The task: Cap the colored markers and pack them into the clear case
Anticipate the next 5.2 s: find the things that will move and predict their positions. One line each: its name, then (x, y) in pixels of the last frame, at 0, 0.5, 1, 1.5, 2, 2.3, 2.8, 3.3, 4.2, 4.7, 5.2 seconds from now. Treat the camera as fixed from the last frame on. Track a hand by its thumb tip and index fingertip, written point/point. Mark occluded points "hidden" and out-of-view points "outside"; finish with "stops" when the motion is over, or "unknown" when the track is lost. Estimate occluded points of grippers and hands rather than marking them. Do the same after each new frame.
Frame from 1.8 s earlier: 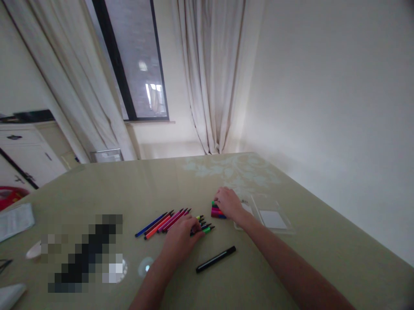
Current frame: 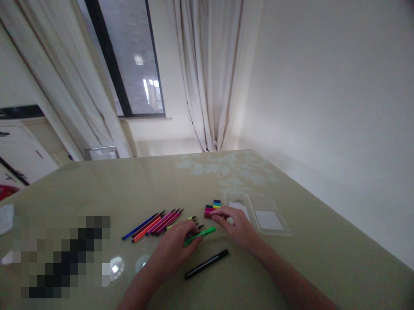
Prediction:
bright green marker: (196, 237) (193, 258) stops
dark purple marker: (197, 228) (197, 228) (192, 237) (193, 238) (191, 227) (191, 221) (193, 222) (191, 227) (186, 258) stops
bright green cap: (210, 231) (209, 245) stops
dark purple cap: (217, 201) (217, 201) (217, 201) (219, 207) (217, 205) (215, 211) (208, 217) (204, 221) (203, 245) stops
light blue cap: (217, 205) (217, 205) (217, 205) (217, 205) (217, 205) (217, 205) (217, 205) (217, 205) (217, 205) (216, 209) (211, 211)
left hand: (200, 236)/(198, 238) (188, 226)/(188, 230) (191, 237)/(191, 236) (193, 239)/(193, 238) (194, 227)/(193, 228) (193, 221)/(192, 224) (194, 223)/(197, 223) (194, 228)/(194, 229) (181, 233)/(181, 233) (189, 228)/(188, 230) (189, 223)/(188, 223)
right hand: (213, 217)/(209, 216) (221, 209)/(218, 210) (223, 206)/(218, 201) (223, 205)/(221, 207) (220, 203)/(217, 206) (213, 211)/(210, 214) (210, 217)/(206, 214) (210, 214)/(206, 212) (221, 208)/(219, 212) (220, 206)/(219, 210) (213, 208)/(211, 211)

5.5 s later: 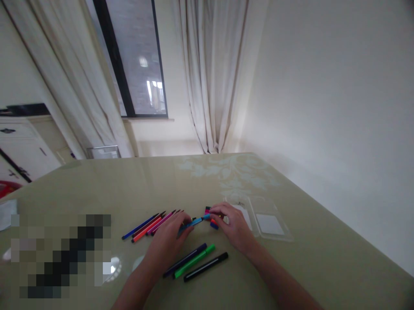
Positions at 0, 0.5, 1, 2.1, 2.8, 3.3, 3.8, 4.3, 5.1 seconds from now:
light blue marker: (190, 226) (194, 226) (188, 243) (185, 254) stops
brown marker: (148, 225) (148, 225) (148, 225) (152, 218) (186, 218) (191, 222) (187, 234) (182, 246) (182, 246)
light blue cap: (207, 217) (208, 220) (200, 237) (201, 243) stops
brown cap: hidden hidden hidden hidden (210, 212) (206, 217) (199, 228) (197, 237) (197, 237)
left hand: (192, 226)/(191, 226) (198, 224)/(199, 227) (189, 245)/(186, 243) (149, 218)/(150, 221) (187, 219)/(193, 217) (193, 222)/(198, 222) (188, 232)/(189, 235) (178, 222)/(180, 227) (185, 221)/(187, 223)
right hand: (210, 214)/(208, 213) (210, 220)/(209, 218) (210, 216)/(207, 217) (207, 222)/(205, 221) (213, 211)/(208, 212) (211, 216)/(204, 217) (217, 208)/(212, 209) (220, 213)/(218, 216) (211, 212)/(210, 211)

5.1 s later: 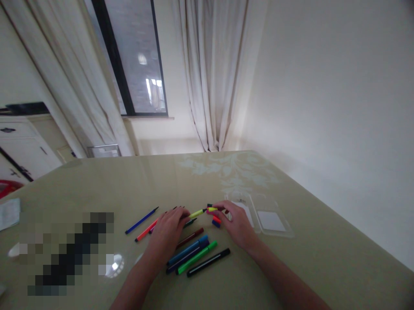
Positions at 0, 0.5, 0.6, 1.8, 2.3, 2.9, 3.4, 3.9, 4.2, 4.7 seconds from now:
yellow marker: (192, 216) (199, 219) (199, 220) (185, 233) stops
dark green marker: (188, 224) hidden hidden (190, 215) (193, 219) (192, 226) (190, 237) stops
pink marker: (163, 220) (163, 220) (163, 220) (163, 220) (163, 220) (163, 220) (167, 215) (179, 209) (187, 211) (194, 215)
yellow cap: (212, 209) (212, 213) (211, 215) (198, 226) stops
dark green cap: (210, 205) (210, 205) (210, 205) (212, 206) (206, 214) (205, 219) (206, 227) stops
left hand: (187, 218)/(189, 220) (195, 221)/(199, 223) (196, 220)/(200, 223) (188, 217)/(189, 217) (193, 219)/(196, 220) (193, 227)/(195, 230) (162, 216)/(164, 219) (177, 210)/(179, 211) (186, 213)/(187, 213) (191, 216)/(194, 216)

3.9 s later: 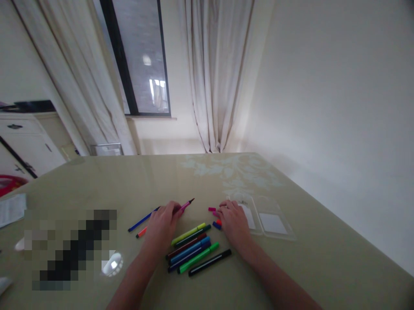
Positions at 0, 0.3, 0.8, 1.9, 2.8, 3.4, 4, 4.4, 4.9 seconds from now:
pink marker: (182, 208) (190, 211) (198, 214) (190, 224) stops
magenta marker: (173, 219) (173, 219) (173, 219) (173, 219) (192, 216) (198, 220) (190, 221) (194, 226) (194, 226)
dark blue marker: (143, 220) (143, 220) (143, 220) (143, 220) (143, 220) (143, 220) (143, 220) (151, 214) (198, 218)
pink cap: (215, 214) (219, 212) (213, 210) (194, 217) stops
magenta cap: (212, 209) (212, 209) hidden (216, 211) (213, 210) (209, 216) (197, 214) (201, 217) (201, 217)
dark blue cap: (216, 226) (216, 226) (216, 226) (216, 226) (216, 226) (216, 226) (216, 226) (218, 218) (218, 211)
left hand: (179, 209)/(181, 211) (188, 213)/(189, 213) (193, 216)/(196, 216) (165, 213)/(166, 215) (192, 219)/(193, 220) (197, 220)/(200, 222) (189, 224)/(186, 226) (148, 216)/(148, 215) (196, 219)/(200, 218)
right hand: (218, 211)/(217, 215) (218, 211)/(216, 211) (212, 212)/(209, 212) (217, 211)/(214, 213) (214, 210)/(210, 210) (213, 214)/(210, 215) (214, 224)/(216, 221) (216, 219)/(215, 218) (214, 213)/(214, 209)

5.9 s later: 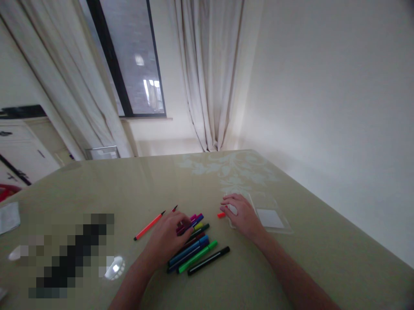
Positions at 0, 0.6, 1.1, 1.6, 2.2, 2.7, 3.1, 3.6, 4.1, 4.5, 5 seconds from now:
dark blue marker: (190, 227) (190, 239) stops
orange marker: (149, 226) (172, 218) (187, 213) (197, 223) (190, 222) (185, 232) stops
red marker: (164, 219) (164, 219) (164, 219) (164, 219) (168, 217) (171, 216) (191, 215) (195, 219) (202, 223) (185, 231) (181, 236)
orange cap: (221, 215) (218, 215) (215, 210) (207, 218) (199, 215) (197, 221) hidden hidden hidden hidden hidden
red cap: hidden hidden hidden hidden (227, 209) (226, 208) (219, 206) (210, 214) (212, 215) (195, 214) (192, 210)
left hand: (193, 227)/(190, 227) (167, 213)/(166, 217) (187, 213)/(187, 213) (201, 221)/(201, 222) (193, 221)/(190, 224) (171, 215)/(169, 216) (188, 214)/(190, 216) (197, 219)/(199, 220) (201, 220)/(203, 223) (187, 217)/(185, 219) (191, 221)/(189, 208)
right hand: (221, 206)/(220, 206) (218, 213)/(217, 213) (214, 210)/(213, 210) (209, 217)/(207, 217) (223, 213)/(220, 204) (226, 209)/(226, 207) (220, 211)/(215, 207) (211, 214)/(207, 212) (213, 212)/(211, 215) (212, 213)/(208, 211) (248, 199)/(244, 195)

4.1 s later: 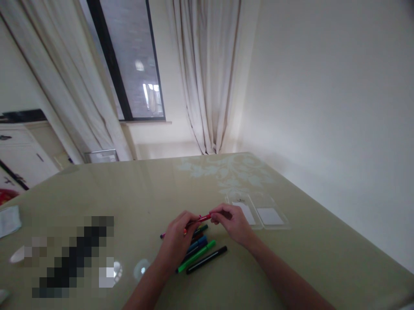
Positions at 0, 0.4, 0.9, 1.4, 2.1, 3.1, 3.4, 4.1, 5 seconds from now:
black marker: (207, 260) (207, 260) (207, 260) (207, 260) (196, 239) (187, 237) (189, 239) (191, 243) (189, 239)
bright green marker: (196, 257) (196, 257) (196, 257) (196, 257) (191, 237) (188, 230) (188, 232) (188, 244) (188, 244)
red marker: (199, 220) (184, 223) (182, 223) (181, 228) hidden hidden hidden hidden (167, 226)
clear plastic case: (258, 212) (258, 212) (261, 212) (255, 209) (242, 214) (230, 226) stops
red cap: (210, 216) (194, 215) (191, 211) (192, 215) hidden hidden hidden hidden hidden
left hand: (199, 221)/(201, 223) (186, 219)/(184, 220) (190, 222)/(188, 210) (185, 227)/(180, 213) (198, 234)/(189, 209) (188, 233)/(188, 221) (189, 226)/(186, 227) (194, 235)/(187, 237) (189, 217)/(191, 220)
right hand: (211, 213)/(209, 216) (210, 214)/(207, 212) (245, 200)/(241, 196) (250, 204)/(250, 200) (235, 209)/(235, 212) (221, 218)/(224, 220) (221, 219)/(224, 221) (222, 219)/(224, 222) (188, 210)/(189, 216)

